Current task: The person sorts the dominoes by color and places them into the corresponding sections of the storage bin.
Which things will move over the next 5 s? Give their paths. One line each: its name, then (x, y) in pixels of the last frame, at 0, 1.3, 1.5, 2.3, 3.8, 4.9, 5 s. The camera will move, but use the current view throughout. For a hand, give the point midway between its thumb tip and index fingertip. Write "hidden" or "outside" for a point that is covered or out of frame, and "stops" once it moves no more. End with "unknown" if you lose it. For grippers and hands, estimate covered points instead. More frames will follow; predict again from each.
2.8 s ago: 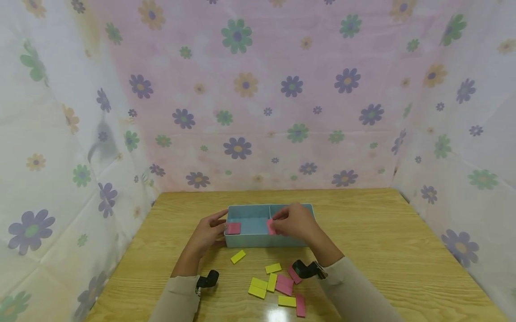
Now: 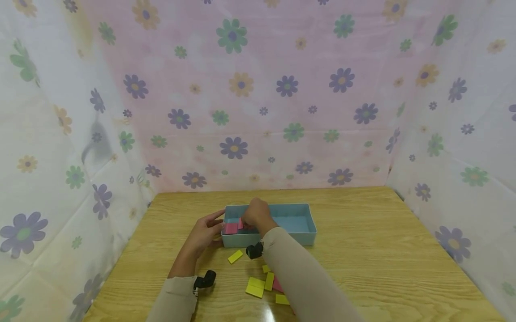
right hand: (249, 224) (248, 210) (248, 209) (246, 210) (273, 232) (293, 264) (293, 266)

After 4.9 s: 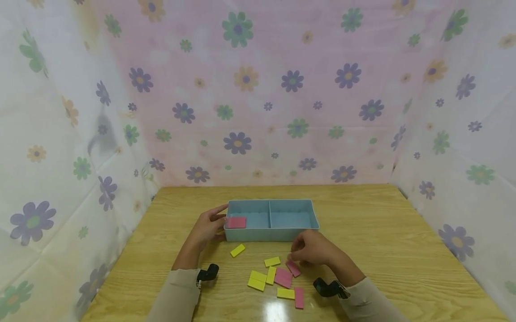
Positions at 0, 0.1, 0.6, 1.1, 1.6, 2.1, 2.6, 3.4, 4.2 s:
pink domino: (293, 269) (293, 269) (294, 269) (295, 268) (296, 268) (295, 265) (291, 259) (287, 238) (277, 222)
right hand: (295, 259) (296, 261) (293, 270) (295, 265) (295, 265) (296, 263) (297, 256) (292, 234) (282, 218)

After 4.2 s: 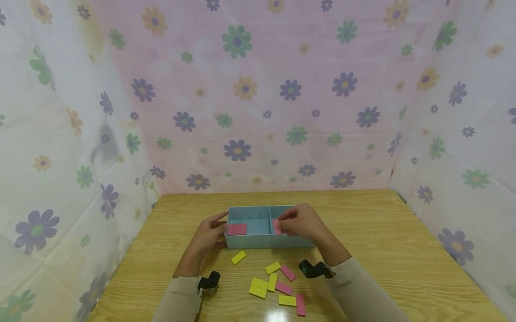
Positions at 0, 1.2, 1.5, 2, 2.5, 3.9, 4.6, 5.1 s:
pink domino: (277, 227) (261, 214) (258, 215) (255, 216) (253, 219) (252, 225) (252, 230) (251, 230)
right hand: (282, 223) (266, 211) (263, 213) (261, 214) (258, 218) (256, 219) (255, 219) (251, 221)

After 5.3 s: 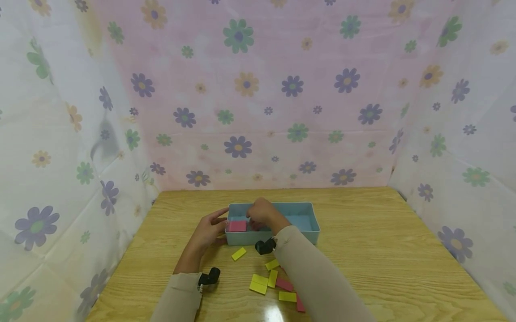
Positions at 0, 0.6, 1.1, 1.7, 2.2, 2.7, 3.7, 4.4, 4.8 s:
right hand: (251, 218) (256, 216) (253, 218) (249, 217) (254, 210) (255, 214) (283, 239) (291, 255) (288, 259)

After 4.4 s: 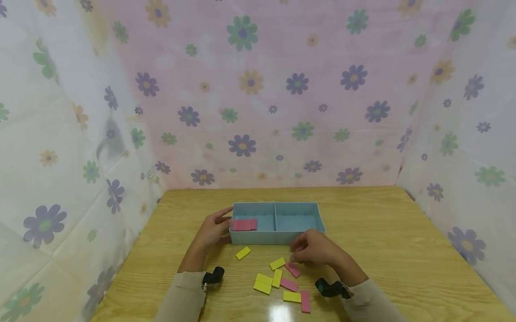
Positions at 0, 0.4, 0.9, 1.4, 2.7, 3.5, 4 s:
pink domino: (293, 269) (293, 269) (294, 271) (294, 271) (289, 260) (279, 236) (274, 225)
right hand: (295, 256) (292, 260) (291, 263) (292, 264) (294, 253) (285, 229) (278, 220)

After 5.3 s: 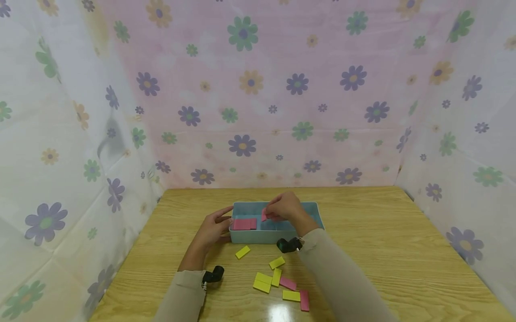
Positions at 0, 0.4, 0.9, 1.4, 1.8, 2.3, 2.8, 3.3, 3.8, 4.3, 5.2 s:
right hand: (269, 210) (267, 212) (264, 214) (265, 213) (264, 211) (253, 204) (254, 203) (254, 203) (255, 206) (266, 215) (297, 252)

